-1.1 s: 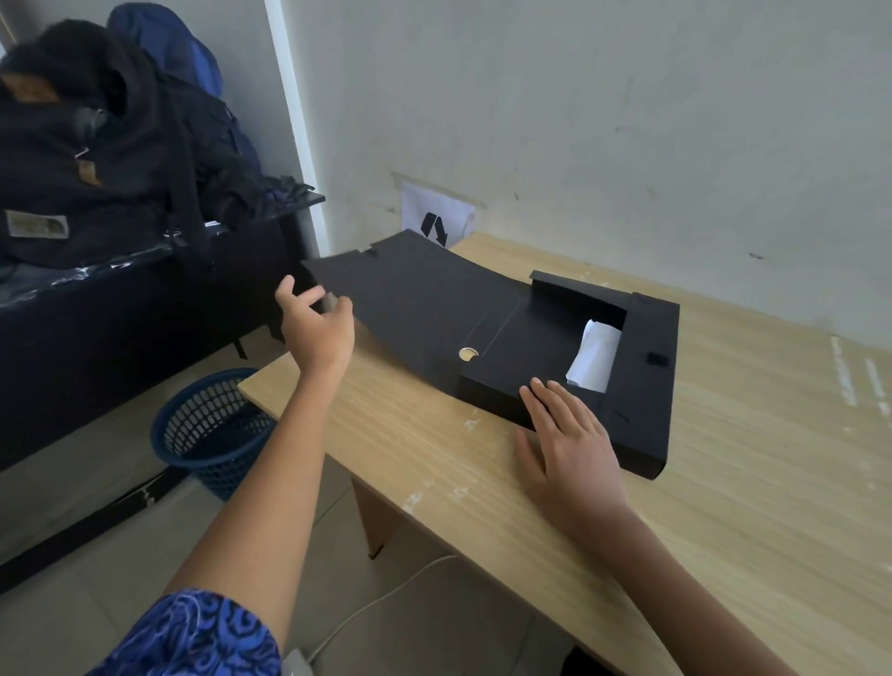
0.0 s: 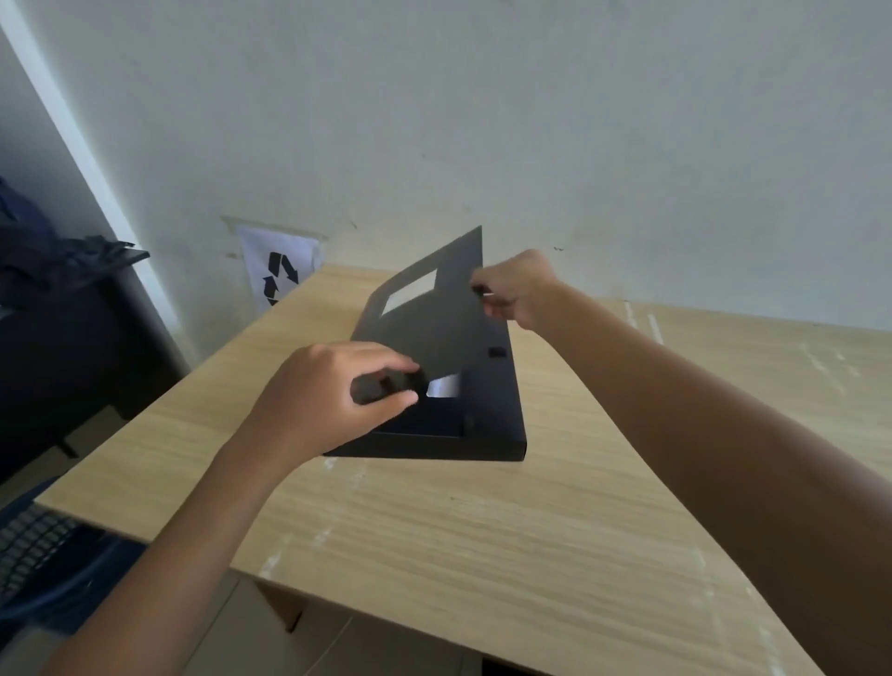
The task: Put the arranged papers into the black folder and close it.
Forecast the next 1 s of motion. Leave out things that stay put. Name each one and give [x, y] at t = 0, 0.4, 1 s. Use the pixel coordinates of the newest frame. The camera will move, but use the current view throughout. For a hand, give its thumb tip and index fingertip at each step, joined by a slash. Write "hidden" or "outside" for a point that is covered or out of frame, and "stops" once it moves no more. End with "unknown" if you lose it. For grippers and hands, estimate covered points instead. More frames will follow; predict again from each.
black box folder: [435, 355] [445, 379] [470, 372]
left hand: [411, 392]/[414, 368] [415, 408]/[413, 379] [455, 444]/[430, 373]
right hand: [477, 289]/[483, 285] [512, 358]/[523, 371] [468, 428]/[473, 392]

